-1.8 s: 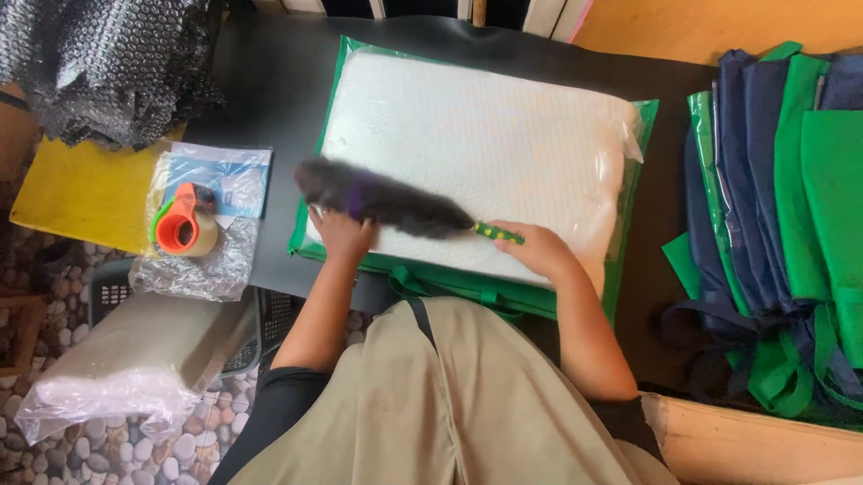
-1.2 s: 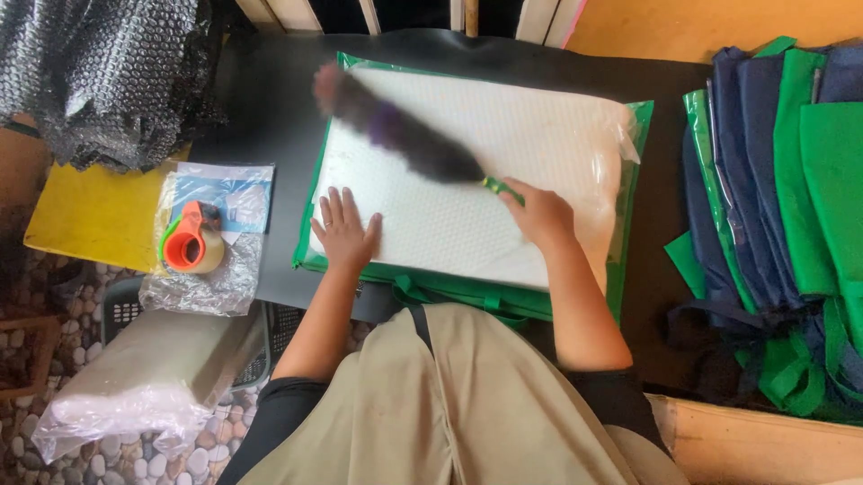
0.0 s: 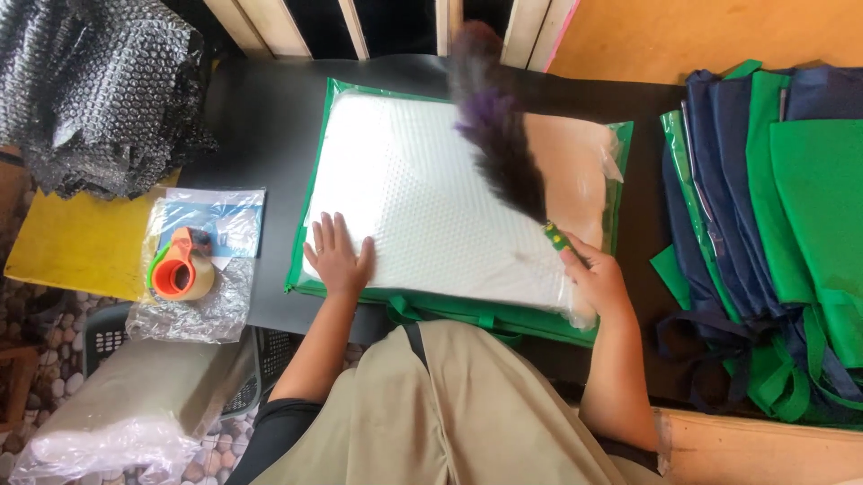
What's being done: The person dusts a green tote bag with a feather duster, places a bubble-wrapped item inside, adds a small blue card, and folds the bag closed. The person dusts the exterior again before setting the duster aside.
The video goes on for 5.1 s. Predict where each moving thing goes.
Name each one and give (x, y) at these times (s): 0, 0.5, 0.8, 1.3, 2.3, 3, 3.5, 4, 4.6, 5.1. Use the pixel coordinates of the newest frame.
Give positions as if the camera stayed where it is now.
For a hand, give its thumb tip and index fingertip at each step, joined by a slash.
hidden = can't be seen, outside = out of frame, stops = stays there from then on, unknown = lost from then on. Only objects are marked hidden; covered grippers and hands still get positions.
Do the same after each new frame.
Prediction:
feather duster: (504, 151) (545, 165) (497, 253) (486, 272) (674, 180) (768, 201) (761, 229) stops
plastic-wrapped white pillow: (461, 202) (461, 202) (461, 202) (461, 202) (461, 202) (461, 202) (478, 240) (475, 180) (470, 213) (465, 199)
left hand: (369, 238)/(339, 213) (368, 239)/(337, 213) (368, 237)/(337, 213) (366, 236)/(337, 212) (366, 237)/(336, 213) (303, 245)/(294, 243) (200, 259)/(238, 242) (312, 214)/(314, 214) (331, 239)/(320, 238) (329, 241)/(316, 243)
right hand: (561, 253)/(564, 233) (592, 266)/(596, 245) (613, 308)/(608, 292) (609, 322)/(607, 307) (667, 289)/(675, 283) (652, 287)/(701, 277) (736, 312)/(685, 258) (599, 262)/(620, 243) (582, 274)/(614, 271) (580, 261)/(594, 267)

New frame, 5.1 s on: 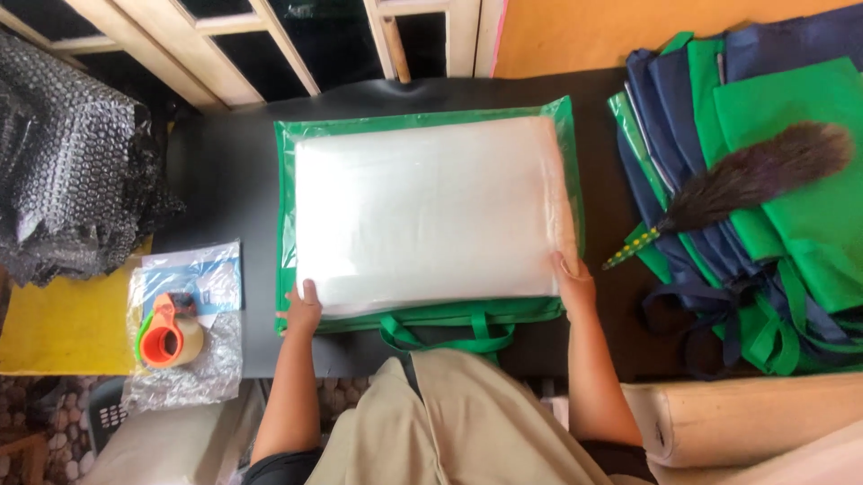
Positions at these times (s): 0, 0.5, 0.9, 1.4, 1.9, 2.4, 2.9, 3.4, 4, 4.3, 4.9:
plastic-wrapped white pillow: (431, 213) (426, 196) (432, 196) (437, 240) (481, 377) (491, 377) (483, 392) (494, 389) (493, 343) (477, 344) (473, 306)
green tote bag with clear window: (431, 310) (431, 310) (418, 286) (328, 169) (373, 195) (395, 183) (415, 195) (397, 193) (419, 186) (413, 185) (396, 188)
left hand: (307, 277)/(296, 281) (310, 265)/(296, 270) (322, 278)/(302, 269) (301, 319)/(299, 290) (302, 298)/(298, 284) (400, 314)/(402, 305) (397, 184)/(406, 191) (412, 279)/(406, 257) (356, 314)/(362, 299) (346, 325)/(340, 308) (318, 305)/(319, 301)
right hand: (551, 254)/(568, 256) (555, 227)/(573, 225) (400, 276)/(402, 247) (447, 285)/(441, 284) (486, 459)/(503, 439) (443, 330)/(446, 341) (431, 432)/(430, 458) (417, 330)/(415, 342) (406, 310)/(427, 294) (332, 384)/(355, 350) (346, 303)/(342, 306)

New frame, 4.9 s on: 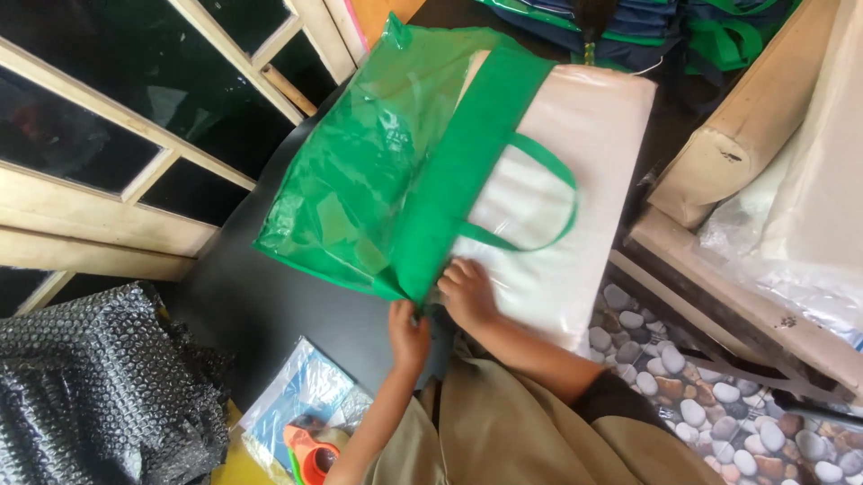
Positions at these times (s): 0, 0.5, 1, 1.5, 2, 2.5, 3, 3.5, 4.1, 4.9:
plastic-wrapped white pillow: (533, 202) (529, 201) (476, 196) (415, 183) (411, 187) (399, 215) (413, 198) (384, 187) (407, 182) (394, 186)
green tote bag with clear window: (402, 168) (403, 169) (393, 170) (367, 183) (375, 194) (377, 195) (403, 164) (406, 200) (420, 206) (415, 199)
left hand: (418, 321)/(418, 314) (423, 311)/(415, 307) (421, 328)/(411, 307) (406, 350)/(402, 343) (393, 350)/(389, 352) (512, 253)/(528, 255) (508, 239)/(527, 225) (526, 198)/(523, 197) (362, 364)/(367, 358) (362, 413)/(351, 427)
right hand: (444, 287)/(444, 291) (586, 295)/(617, 291) (456, 330)/(454, 324) (384, 326)/(380, 311) (499, 210)/(489, 208) (517, 142)/(507, 133) (559, 164)/(563, 166) (567, 170)/(568, 172) (564, 170)/(560, 143) (549, 173)/(561, 155)

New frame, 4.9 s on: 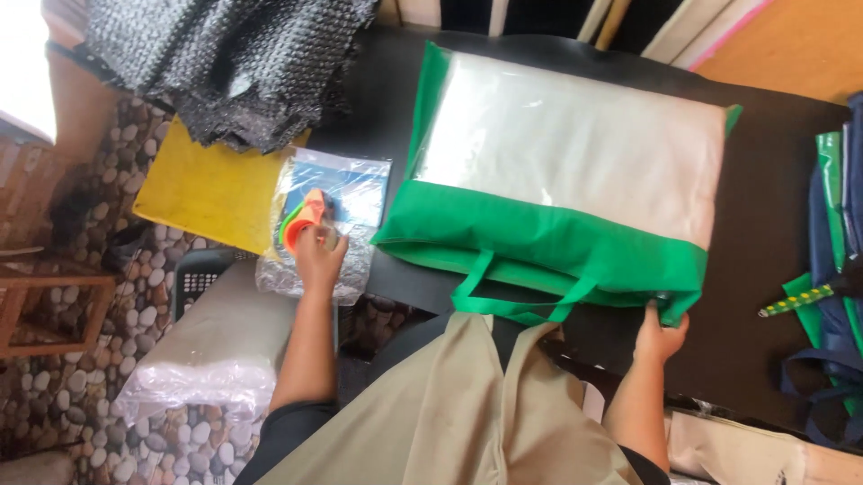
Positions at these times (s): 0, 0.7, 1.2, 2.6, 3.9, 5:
green tote bag with clear window: (556, 186) (574, 189) (567, 189) (560, 191) stops
orange tape dispenser: (305, 226) (236, 210) stops
small blue card: (341, 189) (341, 189) (341, 189) (341, 189) (325, 230) (258, 289)
clear plastic sleeve of cards: (330, 226) (330, 226) (324, 224) (334, 210) (329, 219) (338, 252)
left hand: (348, 239)/(332, 235) (252, 235)/(245, 229) (272, 270)/(270, 282) (337, 209)/(317, 201) (336, 242)/(327, 255) (271, 312)/(259, 317)
right hand: (651, 301)/(676, 304) (661, 312)/(652, 313) (664, 327)/(653, 332) (656, 330)/(651, 337) (531, 252)/(554, 212) (530, 257)/(553, 213)

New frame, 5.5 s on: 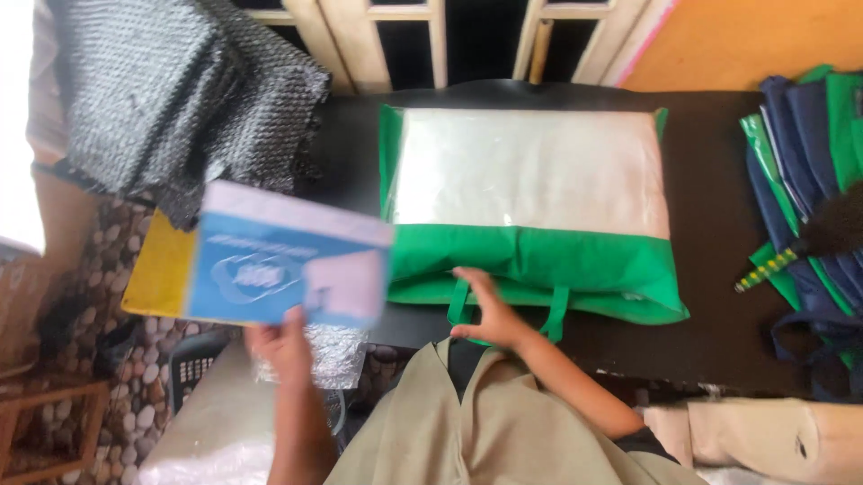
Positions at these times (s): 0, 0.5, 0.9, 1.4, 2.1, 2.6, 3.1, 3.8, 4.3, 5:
green tote bag with clear window: (529, 213) (513, 217) (519, 214) (539, 209) (543, 208) (528, 209) (520, 212) (518, 217) (519, 217) (510, 214)
small blue card: (290, 259) (585, 300) (612, 380) (515, 299) (509, 201) (516, 177) stops
left hand: (304, 309)/(290, 311) (455, 329)/(472, 310) (466, 283)/(467, 279) (457, 300)/(464, 280) (456, 323)/(457, 320) (417, 299)/(421, 285) (379, 282)/(375, 283) (366, 278)/(364, 280) (348, 276)/(347, 276) (340, 272)/(336, 273)
right hand: (454, 332)/(461, 268) (586, 329)/(607, 322) (623, 404)/(651, 400) (535, 311)/(542, 295) (489, 259)/(498, 234) (503, 217)/(519, 190) (397, 318)/(402, 305) (379, 297)/(387, 303) (475, 303)/(473, 312) (702, 309)/(699, 314)

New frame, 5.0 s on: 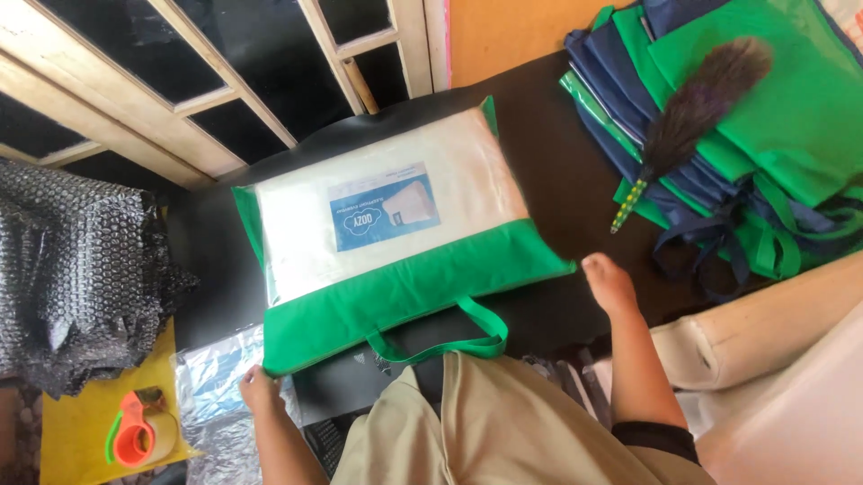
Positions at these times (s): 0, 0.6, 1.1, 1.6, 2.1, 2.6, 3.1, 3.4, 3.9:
feather duster: (690, 119) (658, 104) (334, 273) (333, 299) (314, 305) (336, 289) (364, 253) (429, 171) (411, 187)
green tote bag with clear window: (402, 240) (385, 248) stops
left hand: (256, 364)/(254, 366) (331, 278)/(309, 261) (343, 306)/(329, 300) (343, 312)/(336, 308) (348, 311)/(334, 302) (342, 311)/(321, 297) (340, 310)/(317, 289) stops
right hand: (587, 263)/(589, 267) (606, 181)/(617, 174) (441, 246)/(434, 236) (438, 260)/(432, 252) (424, 270)/(419, 263) (457, 262)/(450, 254) (492, 257)/(485, 248) (499, 228)/(496, 217) (491, 242)/(489, 230)

